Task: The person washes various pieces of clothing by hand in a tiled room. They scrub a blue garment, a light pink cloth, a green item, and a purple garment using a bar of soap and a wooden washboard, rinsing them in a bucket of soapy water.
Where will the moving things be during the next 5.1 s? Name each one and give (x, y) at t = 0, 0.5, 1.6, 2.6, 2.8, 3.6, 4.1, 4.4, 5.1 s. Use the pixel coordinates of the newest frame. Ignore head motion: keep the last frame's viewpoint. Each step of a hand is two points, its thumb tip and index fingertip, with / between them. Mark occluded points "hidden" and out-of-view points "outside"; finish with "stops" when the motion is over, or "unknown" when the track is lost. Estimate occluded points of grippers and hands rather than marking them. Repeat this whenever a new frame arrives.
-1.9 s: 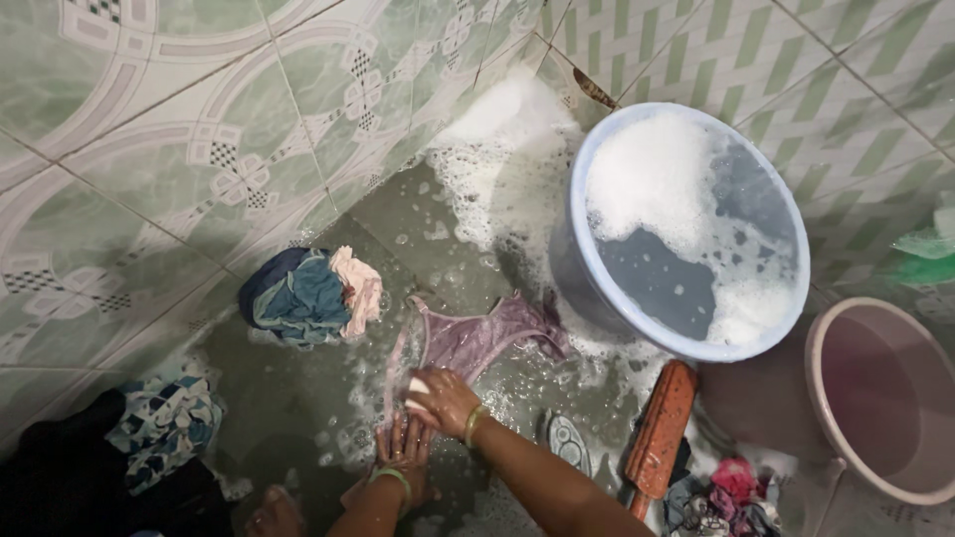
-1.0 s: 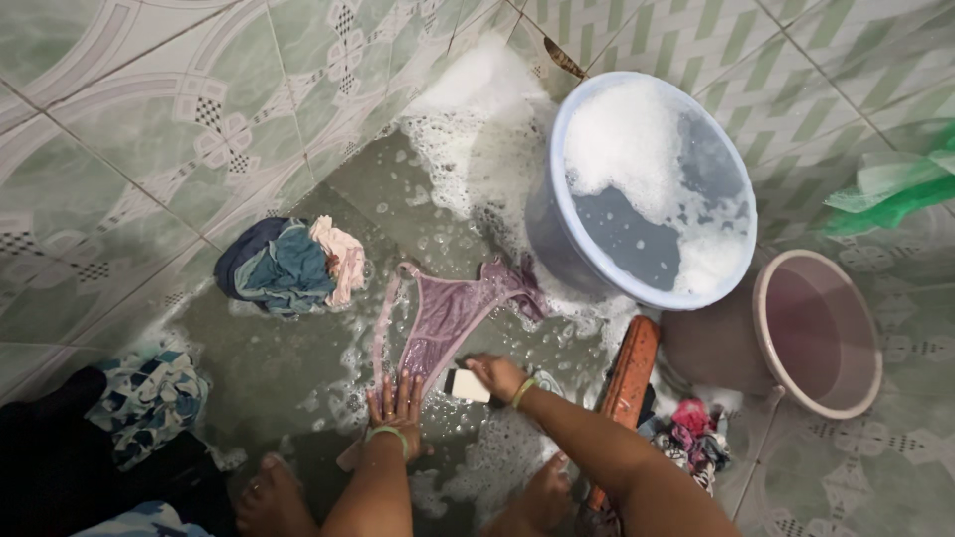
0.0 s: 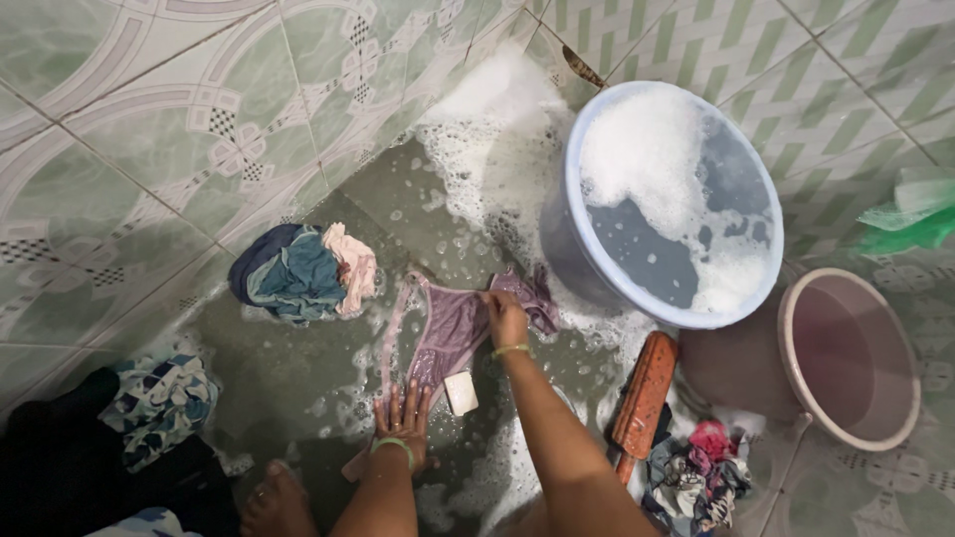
purple underwear: (452, 328) (451, 326) (452, 326) (448, 324) (453, 328) (449, 309) (455, 313) (460, 314) (446, 391)
white soap bar: (461, 392) (461, 392) (461, 392) (461, 392) (461, 392) (445, 359) (435, 339) (422, 353) (491, 420)
left hand: (438, 464)/(423, 387) (437, 466)/(422, 388) (437, 465)/(423, 386) (439, 464)/(425, 387) (438, 464)/(424, 387) (437, 461)/(423, 384) (439, 462)/(423, 384) (440, 460)/(424, 382) (415, 430)/(412, 390)
right hand: (486, 299)/(486, 294) (477, 292)/(479, 286) (476, 295)/(478, 286) (468, 331)/(467, 316) (489, 311)/(490, 304) (450, 336)/(444, 331) (444, 312)/(447, 297) (459, 317)/(458, 298) (470, 410)/(466, 408)

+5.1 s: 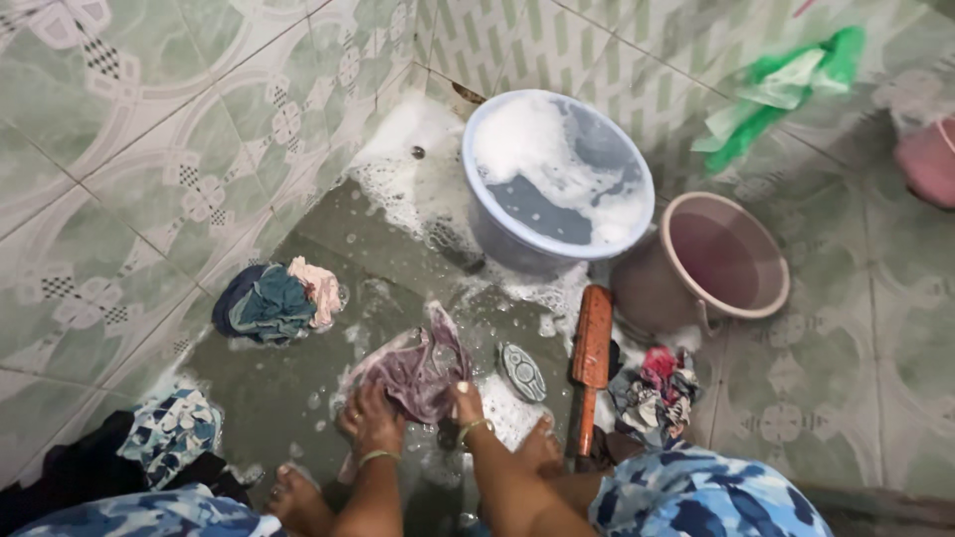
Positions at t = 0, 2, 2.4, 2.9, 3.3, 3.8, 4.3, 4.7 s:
purple underwear: (418, 373) (405, 330) (399, 336) (396, 331) (398, 335) (389, 337) (392, 343) (409, 362)
white soap bar: (463, 388) (402, 276) (393, 281) (403, 270) (410, 268) (377, 302) (401, 306) (460, 381)
left hand: (399, 414)/(388, 380) (415, 415)/(400, 384) (415, 415)/(400, 383) (414, 414)/(400, 382) (414, 413)/(399, 382) (414, 409)/(397, 379) (413, 395)/(386, 365) (388, 378)/(385, 355)
right hand: (441, 382)/(439, 384) (405, 288)/(405, 272) (386, 302)/(397, 273) (390, 294)/(404, 266) (391, 291)/(416, 266) (376, 321)/(396, 278) (394, 320)/(413, 296) (447, 381)/(471, 376)

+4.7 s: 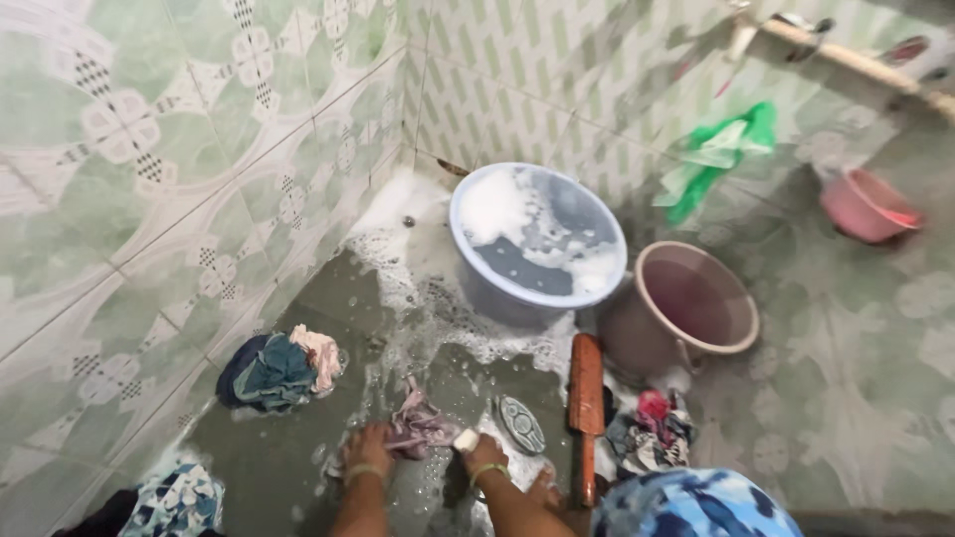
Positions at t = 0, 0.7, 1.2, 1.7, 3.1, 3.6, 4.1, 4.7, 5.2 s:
purple underwear: (413, 425) (414, 414) (453, 391) (431, 415) (442, 412) (460, 368) (567, 236) stops
white soap bar: (466, 440) (481, 474) (493, 501) stops
black garment: (607, 406) (607, 406) (607, 406) (607, 406) (607, 406) (607, 406) (607, 406) (596, 388) (590, 382)
left hand: (393, 444)/(389, 420) (365, 398)/(391, 381) (436, 383)/(454, 375) (418, 377)/(451, 374) (445, 387)/(442, 355) (414, 367)/(398, 351) (433, 382)/(426, 369) (432, 382)/(426, 371) (446, 384)/(443, 373)
right hand: (452, 441)/(475, 433) (451, 389)/(423, 387) (457, 417)/(449, 389) (433, 447)/(426, 417) (482, 382)/(491, 361) (469, 344)/(477, 321) (595, 304)/(605, 298) (581, 410)/(593, 412) (581, 369)/(592, 367)

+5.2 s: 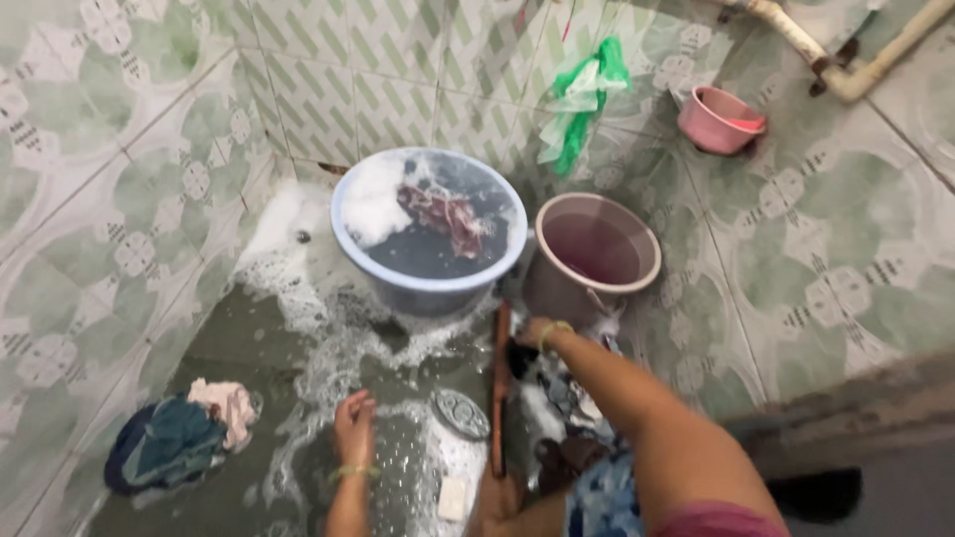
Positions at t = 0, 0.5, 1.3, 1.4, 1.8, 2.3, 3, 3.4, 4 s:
black garment: (521, 357) (439, 383) (377, 401) (383, 411) (403, 429) (382, 455) (373, 427) (380, 409) (378, 391)
wooden washing paddle: (501, 370) (481, 415) stops
left hand: (369, 399)/(365, 389) (415, 403)/(398, 390) (316, 401)/(316, 387) (331, 405)/(330, 377) (391, 410)/(381, 397) (362, 421)/(359, 408) (357, 419)/(348, 432) (332, 424)/(338, 407) (296, 413)/(310, 400)
right hand: (508, 347)/(521, 341) (464, 344)/(461, 338) (396, 375)/(374, 358) (396, 391)/(363, 383) (400, 388)/(382, 381) (400, 435)/(394, 419) (420, 372)/(428, 356) (414, 359)/(415, 346) (438, 355)/(437, 332)

